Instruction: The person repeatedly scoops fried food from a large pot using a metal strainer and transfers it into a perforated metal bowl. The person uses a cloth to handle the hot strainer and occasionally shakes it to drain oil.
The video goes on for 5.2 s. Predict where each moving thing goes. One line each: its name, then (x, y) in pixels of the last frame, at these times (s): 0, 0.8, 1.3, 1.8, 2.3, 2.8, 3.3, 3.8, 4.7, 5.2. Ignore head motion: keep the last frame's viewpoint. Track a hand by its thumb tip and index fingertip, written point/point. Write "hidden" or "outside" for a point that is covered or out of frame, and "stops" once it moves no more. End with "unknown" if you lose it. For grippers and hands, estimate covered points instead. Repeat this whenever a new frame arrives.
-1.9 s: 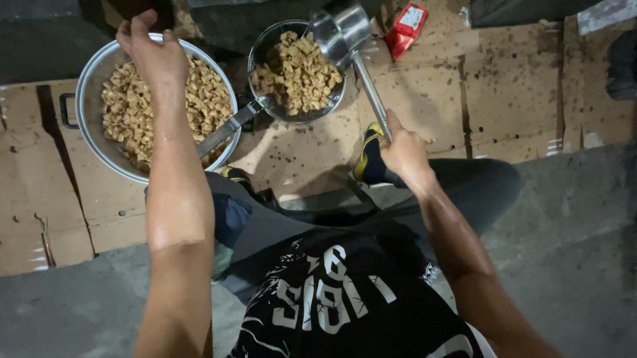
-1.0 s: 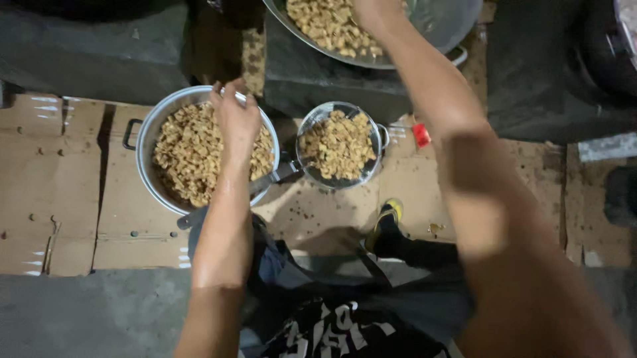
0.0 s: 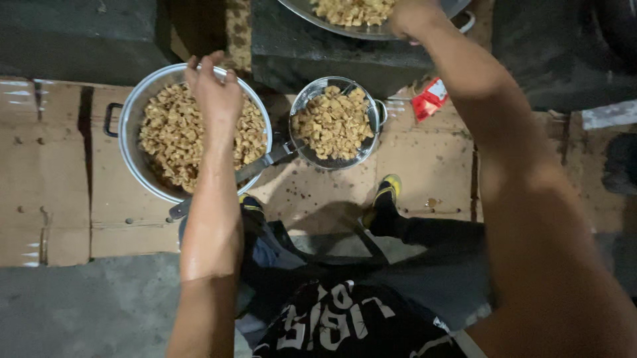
long-handled steel ladle: hidden (379, 31) (444, 95) (386, 139) (391, 136) (387, 134) (375, 134) (391, 124) stops
left hand: (228, 72)/(220, 54) (220, 73)/(211, 56) (234, 73)/(225, 58) (235, 82)/(226, 69) (230, 84)/(221, 64) (230, 84)/(221, 64) (230, 86)/(226, 72) (230, 87)/(226, 72) (233, 87)/(228, 73) (235, 86)/(231, 71)
right hand: (399, 26)/(397, 25) (346, 7)/(356, 12) (450, 119)/(435, 111) (416, 211)/(415, 208) (413, 200)/(412, 189) (411, 200)/(409, 184) (401, 202)/(400, 179) (407, 199)/(415, 173) (408, 202)/(414, 174) (408, 204)/(418, 179)

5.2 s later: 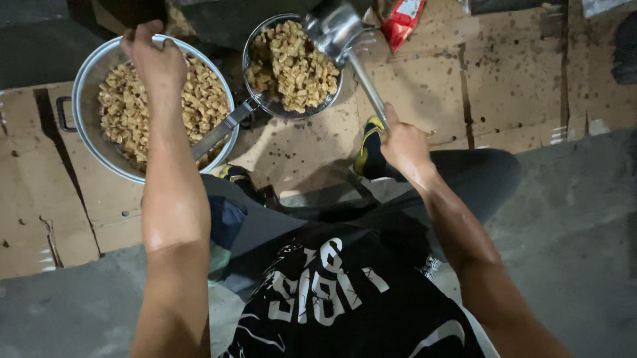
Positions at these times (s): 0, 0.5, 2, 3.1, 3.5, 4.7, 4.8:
long-handled steel ladle: (348, 51) outside outside (351, 41) (334, 39) (353, 40) (357, 37)
left hand: (168, 41)/(158, 24) (165, 44)/(154, 28) (155, 37)/(146, 21) (172, 92)/(159, 70) (167, 102)/(155, 84) (179, 111)/(174, 94) (179, 110)/(174, 93)
right hand: (385, 132)/(390, 101) (446, 107)/(427, 95) outside (376, 117)/(384, 115) (372, 123)/(373, 89) (381, 127)/(387, 96) (382, 128)/(388, 95)

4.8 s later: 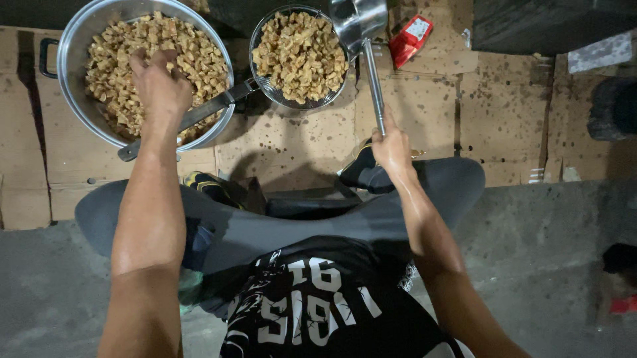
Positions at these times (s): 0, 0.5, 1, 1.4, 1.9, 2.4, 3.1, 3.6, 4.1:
long-handled steel ladle: (366, 43) (372, 41) (413, 9) outside outside outside stops
left hand: (175, 75)/(173, 56) (175, 74)/(172, 55) (183, 64)/(174, 45) (203, 48)/(190, 27) (258, 62)/(247, 39) (260, 64)/(256, 46) (217, 69)/(210, 48) (205, 122)/(186, 97) (223, 127)/(205, 116)
right hand: (377, 132)/(388, 102) (377, 134)/(388, 108) (425, 66)/(420, 58) (361, 36)/(368, 11) (350, 103)/(371, 87) (326, 113)/(333, 98) (346, 71)/(355, 58) (251, 110)/(243, 110) (221, 78)/(218, 86)

